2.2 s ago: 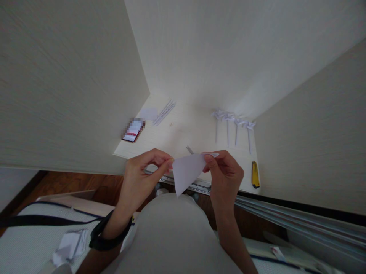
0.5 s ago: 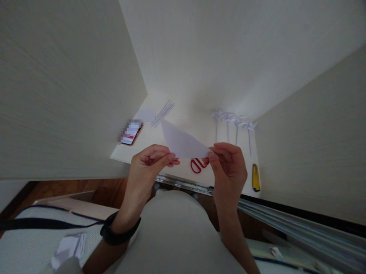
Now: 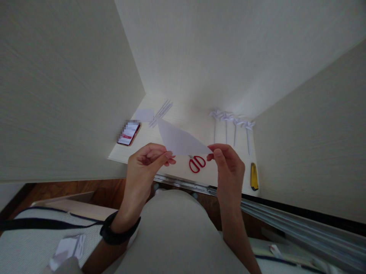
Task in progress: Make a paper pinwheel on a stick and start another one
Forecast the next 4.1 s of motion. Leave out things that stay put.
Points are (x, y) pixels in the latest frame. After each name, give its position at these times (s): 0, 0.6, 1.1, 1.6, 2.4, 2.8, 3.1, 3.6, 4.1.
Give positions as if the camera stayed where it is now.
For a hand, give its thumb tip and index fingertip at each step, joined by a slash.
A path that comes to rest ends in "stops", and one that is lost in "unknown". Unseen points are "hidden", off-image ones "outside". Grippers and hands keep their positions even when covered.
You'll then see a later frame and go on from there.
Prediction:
folded white paper triangle: (179, 142) (179, 142) (182, 143) (181, 139) (190, 142) (204, 139) (201, 148) (176, 145) (168, 152)
left hand: (172, 153)/(167, 152) (172, 153)/(167, 152) (173, 153)/(168, 153) (174, 151)/(168, 151) (181, 153)/(178, 154) (195, 151)/(191, 150) (194, 159)/(191, 161) (168, 158)/(164, 159) (159, 164)/(155, 164)
right hand: (215, 148)/(209, 149) (210, 148)/(210, 156) (212, 150)/(211, 159) (210, 146)/(208, 148) (214, 149)/(215, 159) (229, 150)/(229, 157) (223, 153)/(225, 160) (201, 150)/(205, 157) (194, 154)/(196, 160)

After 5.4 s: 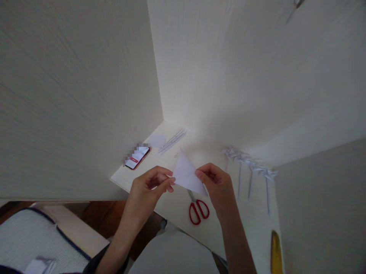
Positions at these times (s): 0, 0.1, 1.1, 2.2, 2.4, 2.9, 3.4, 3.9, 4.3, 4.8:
folded white paper triangle: (187, 174) (185, 170) (172, 162) (170, 163) (169, 164) (170, 168) (174, 178) (172, 177) (168, 180) (168, 182)
left hand: (175, 177)/(172, 177) (173, 174)/(170, 173) (164, 166)/(161, 166) (162, 168)/(159, 169) (160, 169)/(157, 170) (160, 174)/(157, 174) (163, 181)/(160, 184) (160, 182)/(158, 182) (156, 185)/(154, 186) (156, 186)/(153, 187)
right hand: (195, 168)/(197, 176) (193, 164)/(195, 172) (182, 160)/(184, 164) (184, 164)/(186, 169) (183, 166)/(185, 170) (184, 169)/(188, 175) (175, 168)/(177, 169) (174, 165)/(176, 168) (171, 168)/(173, 171) (170, 171)/(175, 176)

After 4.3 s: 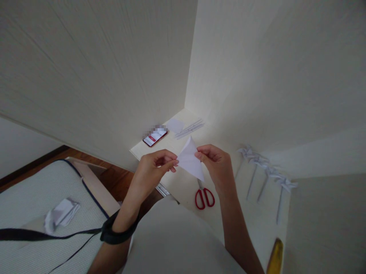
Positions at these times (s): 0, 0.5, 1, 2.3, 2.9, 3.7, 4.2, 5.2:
folded white paper triangle: (190, 159) (190, 161) (187, 159) (184, 158) (187, 159) (182, 154) (181, 157) (181, 153)
left hand: (180, 161)/(176, 161) (179, 161)/(176, 162) (176, 160)/(172, 160) (173, 158)/(170, 159) (173, 156)/(173, 154) (170, 156)/(170, 153) (170, 158)/(169, 161) (168, 158)/(166, 162)
right hand: (195, 148)/(195, 152) (194, 151)/(197, 157) (192, 154)/(194, 159) (190, 155)/(191, 156) (194, 150)/(192, 152) (188, 156)/(190, 154) (187, 158)/(190, 151) (187, 155)/(190, 158)

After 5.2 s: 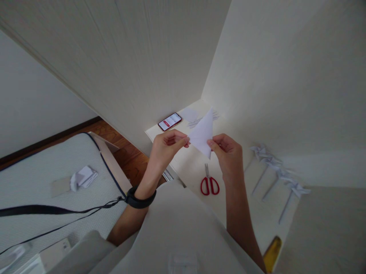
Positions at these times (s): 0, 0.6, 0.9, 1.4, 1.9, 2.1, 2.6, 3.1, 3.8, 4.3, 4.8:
folded white paper triangle: (202, 135) (201, 131) (201, 132) (200, 131) (199, 127) (199, 127) (196, 126) (196, 126) (192, 126) (192, 130) (204, 148)
right hand: (208, 138)/(209, 142) (207, 138)/(207, 140) (207, 137)/(208, 143) (206, 138)/(207, 143) (207, 138)/(208, 143) (208, 138)/(208, 143) (206, 139)/(206, 142) (206, 140)/(206, 144) (203, 143)/(204, 146) (202, 143)/(202, 145) (210, 139)/(210, 143)

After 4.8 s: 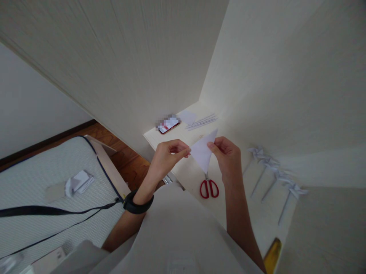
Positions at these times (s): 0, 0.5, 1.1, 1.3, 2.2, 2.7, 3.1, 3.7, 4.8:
folded white paper triangle: (202, 151) (203, 155) (195, 141) (193, 136) (204, 143) (203, 143) (206, 151) (205, 158) (207, 160)
left hand: (192, 148)/(190, 152) (194, 153)/(191, 157) (179, 137)/(181, 140) (179, 138)/(180, 139) (189, 148)/(190, 144) (193, 148)/(191, 151) (196, 153)/(192, 157) (195, 154)/(191, 159) (197, 156)/(193, 161)
right hand: (208, 141)/(208, 145) (214, 139)/(214, 144) (218, 146)/(206, 147) (212, 144)/(206, 146) (204, 145)/(203, 145) (203, 145)/(202, 146) (205, 143)/(205, 144) (211, 141)/(210, 144) (217, 141)/(215, 144)

